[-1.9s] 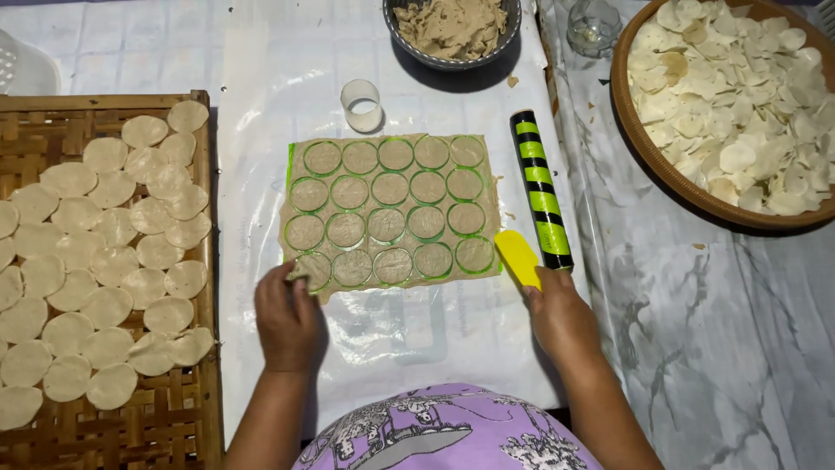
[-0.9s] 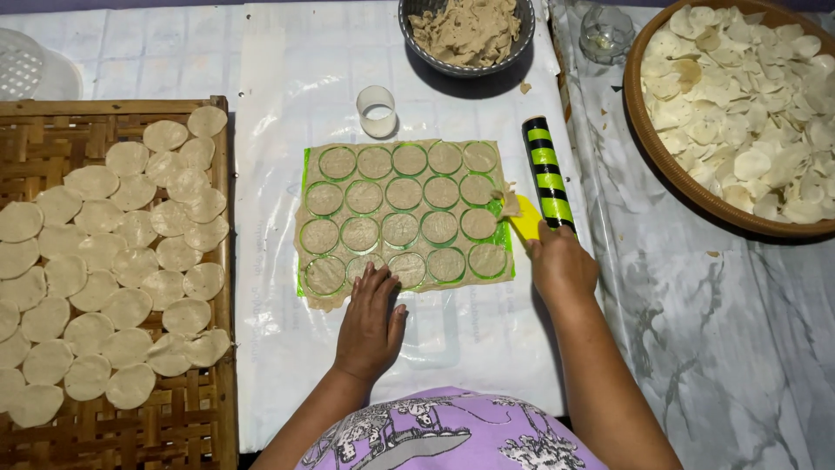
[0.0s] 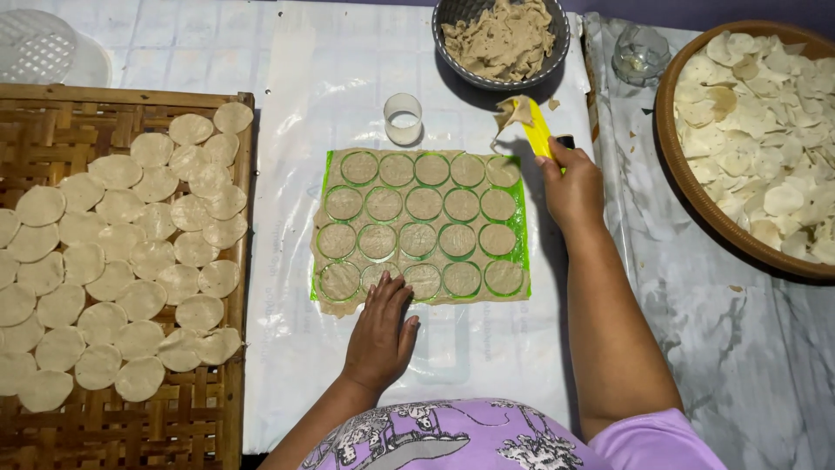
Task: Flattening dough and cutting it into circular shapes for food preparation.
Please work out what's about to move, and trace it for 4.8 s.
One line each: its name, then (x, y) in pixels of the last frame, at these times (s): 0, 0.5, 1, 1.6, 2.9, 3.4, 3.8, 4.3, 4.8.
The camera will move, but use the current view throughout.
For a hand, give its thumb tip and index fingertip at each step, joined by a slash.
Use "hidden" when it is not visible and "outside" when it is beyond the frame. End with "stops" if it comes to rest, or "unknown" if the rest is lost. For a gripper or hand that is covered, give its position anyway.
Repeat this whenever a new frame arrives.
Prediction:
yellow spatula: (536, 131) (499, 136) (488, 151) (533, 138) (546, 289) (544, 306) (516, 320) (540, 282) (538, 311)
clump of dough scraps: (513, 112) (482, 128) (472, 135) stops
right hand: (541, 159)/(552, 141) (514, 164)/(515, 126) (507, 160)/(505, 154) (544, 168)/(543, 163) (557, 311)/(562, 309) (552, 329)/(556, 329) (524, 344)/(529, 345) (548, 309)/(552, 310) (544, 339)/(550, 337)

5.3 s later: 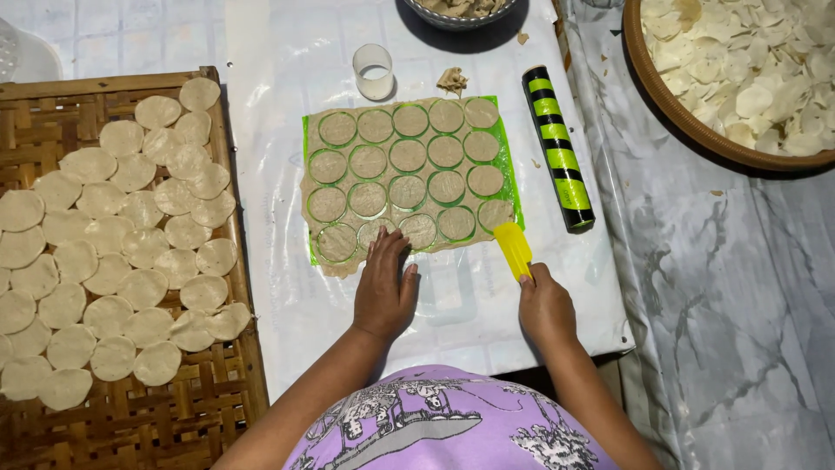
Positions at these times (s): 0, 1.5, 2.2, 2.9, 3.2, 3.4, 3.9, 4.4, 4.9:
yellow spatula: (515, 252) (506, 212) (499, 170) (467, 70) (492, 104) (480, 140) (476, 142) (466, 73) (491, 96)
right hand: (524, 277)/(529, 277) (520, 229)/(528, 230) (513, 184)/(514, 197) (492, 101)/(481, 72) (512, 119)/(507, 106) (505, 149)/(497, 137) (506, 156)/(490, 141) (488, 99)/(481, 76) (504, 104)/(512, 104)

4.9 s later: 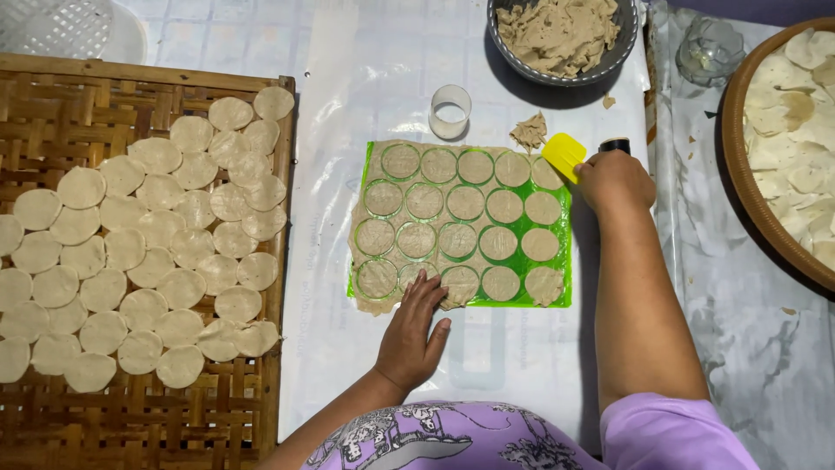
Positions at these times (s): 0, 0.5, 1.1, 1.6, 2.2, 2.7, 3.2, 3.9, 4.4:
yellow spatula: (566, 157) (544, 158) (546, 166) (550, 143) (581, 196) (569, 206) (569, 202) (538, 187) (445, 259)
round dough disc: (547, 174) (547, 174) (547, 174) (547, 174) (547, 174) (547, 174) (547, 174) (521, 169) (405, 247)
left hand: (447, 320)/(444, 290) (445, 320)/(443, 291) (447, 319)/(443, 289) (444, 318)/(441, 289) (444, 319)/(440, 289) (443, 322)/(440, 291) (442, 322)/(441, 292) (397, 272)/(421, 257) (397, 242)/(397, 236)
right hand: (579, 169)/(587, 169) (558, 166)/(567, 180) (567, 180)/(570, 172) (567, 163)/(571, 155) (599, 219)/(600, 198) (588, 229)/(581, 214) (587, 223)/(580, 210) (558, 210)/(553, 187) (482, 286)/(458, 261)

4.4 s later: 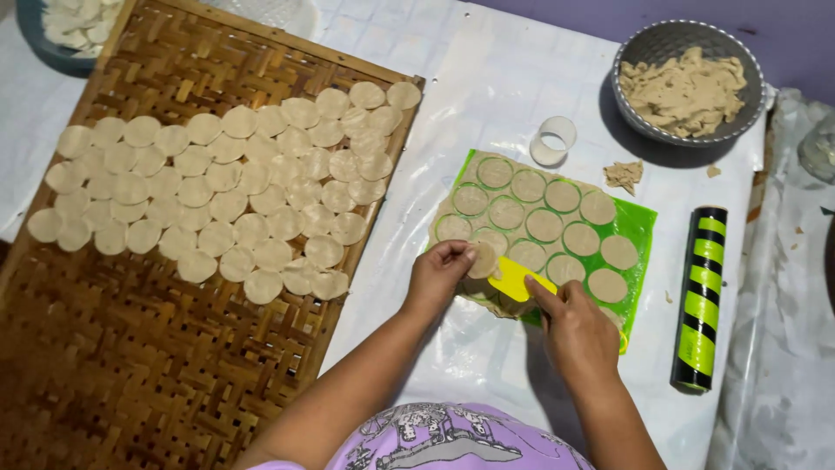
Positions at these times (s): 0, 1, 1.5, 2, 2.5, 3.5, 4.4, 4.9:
yellow spatula: (515, 279) (494, 306) (496, 267) (614, 292) (653, 304) (517, 277) (514, 291) (508, 289)
round dough disc: (479, 260) (330, 92) stops
round dough disc: (618, 252) (618, 252) (618, 252) (618, 252) (618, 252) (487, 262) (295, 103) (292, 99)
left hand: (472, 253)/(473, 249) (322, 83)/(323, 78) (353, 113)/(329, 71) (461, 282)/(451, 244) (456, 283)/(446, 248) (467, 244)/(487, 255) (299, 102)/(301, 96) (285, 100)/(262, 74)
right hand: (544, 316)/(528, 285) (520, 330)/(510, 305) (506, 298)/(513, 282) (616, 318)/(625, 301) (646, 322)/(657, 313) (525, 307)/(524, 277) (526, 316)/(526, 292) (518, 313)/(518, 289)

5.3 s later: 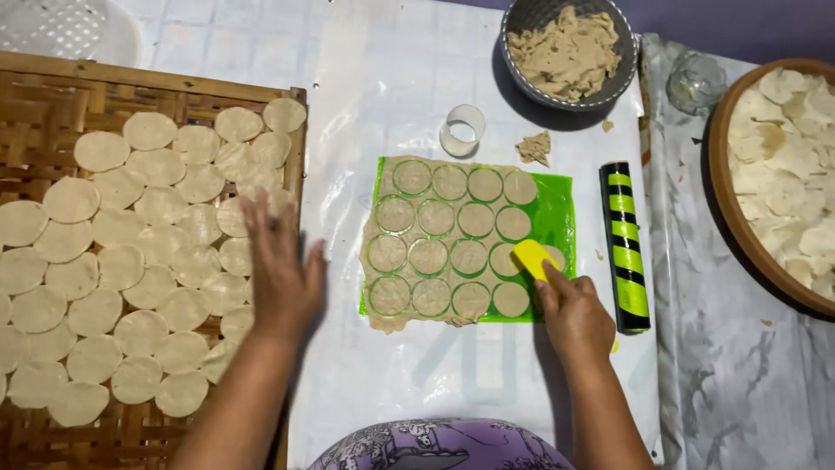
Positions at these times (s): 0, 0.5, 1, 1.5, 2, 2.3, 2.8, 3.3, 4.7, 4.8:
yellow spatula: (538, 261) (547, 255) (548, 245) (434, 288) (441, 281) (444, 285) (445, 283) (537, 266) (484, 290) (463, 294)
round dough disc: (513, 223) (513, 223) (527, 230) (392, 278) (55, 211) (58, 168) (18, 173) stops
round dough disc: (553, 258) (553, 258) (553, 258) (553, 258) (553, 258) (553, 258) (553, 258) (553, 258) (451, 282) (430, 287)
left hand: (321, 242)/(292, 198) (398, 309)/(380, 275) (387, 303)/(376, 269) (385, 270)/(398, 263) (113, 203)/(104, 198) (80, 159)/(71, 152) (55, 169)/outside (334, 277)/(299, 236) (404, 259)/(429, 269) (410, 264)/(425, 267)
right hand: (540, 285)/(547, 267) (547, 273)/(553, 258) (546, 268)/(554, 248) (449, 317)/(441, 286) (457, 305)/(453, 280) (461, 307)/(458, 282) (461, 305)/(456, 281) (537, 293)/(542, 273) (498, 316)/(496, 286) (477, 324)/(472, 293)

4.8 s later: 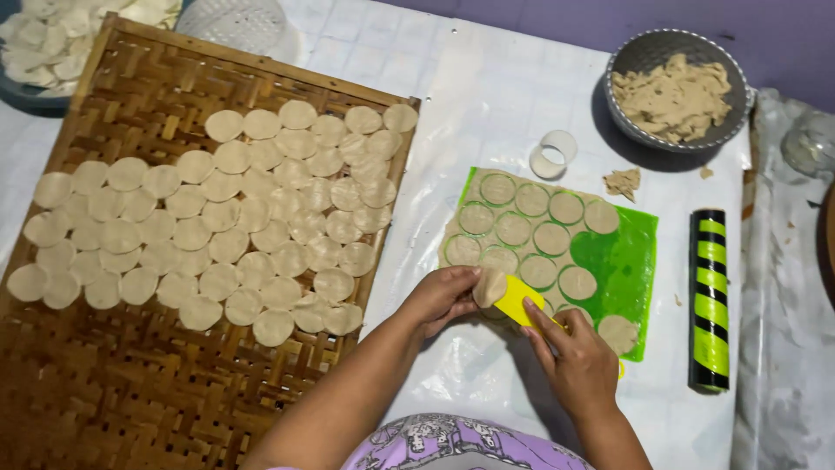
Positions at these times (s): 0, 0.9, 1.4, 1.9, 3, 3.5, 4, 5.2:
yellow spatula: (519, 300) (507, 293) (503, 294) (618, 319) (531, 315) (510, 308) (505, 314) (626, 275)
round dough disc: (489, 287) (324, 114) (319, 104) stops
round dough disc: (577, 283) (577, 283) (577, 283) (577, 283) (497, 301) (363, 184) (301, 100) (304, 99)
left hand: (473, 267)/(487, 275) (320, 105)/(320, 99) (328, 100)/(321, 74) (422, 282)/(432, 267) (478, 285)/(490, 294) (351, 184)/(351, 180) (293, 90)/(292, 86) (452, 304)/(445, 267)
right hand: (527, 332)/(528, 301) (517, 319)/(517, 295) (515, 322)/(517, 297) (618, 343)/(628, 324) (542, 349)/(542, 317) (522, 339)/(520, 309) (516, 342)/(517, 310) (621, 295)/(631, 280)

